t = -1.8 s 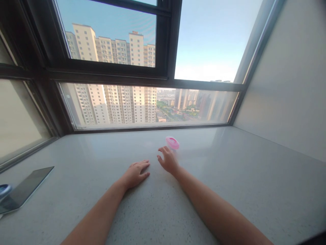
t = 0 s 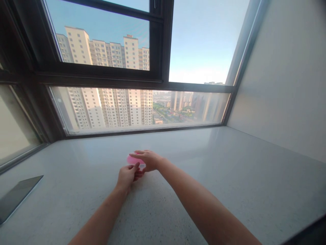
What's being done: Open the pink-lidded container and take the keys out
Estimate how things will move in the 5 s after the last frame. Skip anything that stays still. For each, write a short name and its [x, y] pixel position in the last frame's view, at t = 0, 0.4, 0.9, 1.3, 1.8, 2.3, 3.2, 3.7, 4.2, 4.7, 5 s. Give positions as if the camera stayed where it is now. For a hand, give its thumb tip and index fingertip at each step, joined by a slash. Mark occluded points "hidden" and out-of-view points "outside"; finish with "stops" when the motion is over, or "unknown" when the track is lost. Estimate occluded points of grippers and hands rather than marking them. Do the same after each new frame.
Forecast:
pink oval lid tray: [135, 161] [135, 160] [136, 160] [136, 160] [135, 161] [136, 160] [139, 160] [140, 160] [141, 162] stops
left hand: [141, 162]/[141, 169] [141, 162]/[139, 170] [139, 168]/[131, 174] [133, 164]/[128, 152] [134, 164]/[133, 156] [135, 164]/[134, 156] [135, 165]/[134, 157] [138, 166]/[135, 156] [139, 167]/[137, 158] [139, 166]/[139, 167] [139, 166]/[138, 167]
right hand: [143, 172]/[131, 155] [142, 173]/[131, 155] [136, 168]/[130, 154] [135, 171]/[130, 154] [137, 170]/[131, 155] [136, 159]/[133, 152] [147, 151]/[149, 151] [152, 153]/[151, 154] [147, 157]/[146, 153] [146, 163]/[144, 159] [150, 163]/[148, 165]

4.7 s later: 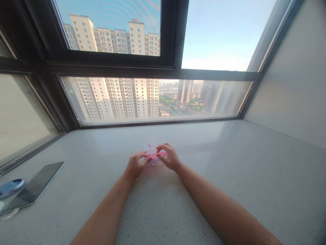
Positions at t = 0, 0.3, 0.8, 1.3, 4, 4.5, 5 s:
clear plastic container with pink handle: [154, 157] [155, 157] [156, 159] [156, 159] [122, 146] [121, 149] [121, 150]
pink oval lid tray: [155, 156] [155, 156] [154, 152] [154, 152] [121, 166] stops
bunch of keys: [157, 161] [157, 160] [158, 159] hidden [122, 148] [122, 151] [122, 155]
left hand: [152, 157]/[151, 158] [151, 158]/[150, 158] [152, 157]/[150, 152] [151, 158]/[150, 153] [116, 138]/[116, 142] [115, 143]/[114, 142] [115, 145]/[113, 144]
right hand: [159, 155]/[157, 151] [162, 155]/[161, 157] [164, 144]/[162, 146] [163, 145]/[162, 147] [126, 149]/[124, 140] [127, 155]/[124, 141] [133, 154]/[125, 140]

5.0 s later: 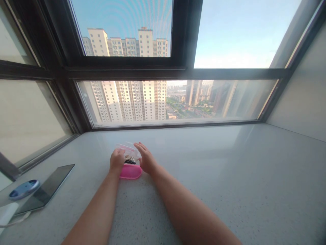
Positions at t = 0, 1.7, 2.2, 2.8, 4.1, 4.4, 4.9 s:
clear plastic container with pink handle: [130, 154] [126, 150] [136, 144] [137, 145] [146, 143] stops
left hand: [123, 149]/[121, 147] [125, 147]/[125, 142] [130, 145]/[129, 136] [137, 151]/[123, 135] [151, 160]/[148, 168] [154, 180]/[151, 187] [159, 181]/[151, 189]
right hand: [142, 159]/[134, 144] [140, 155]/[132, 146] [147, 147]/[144, 142] unknown

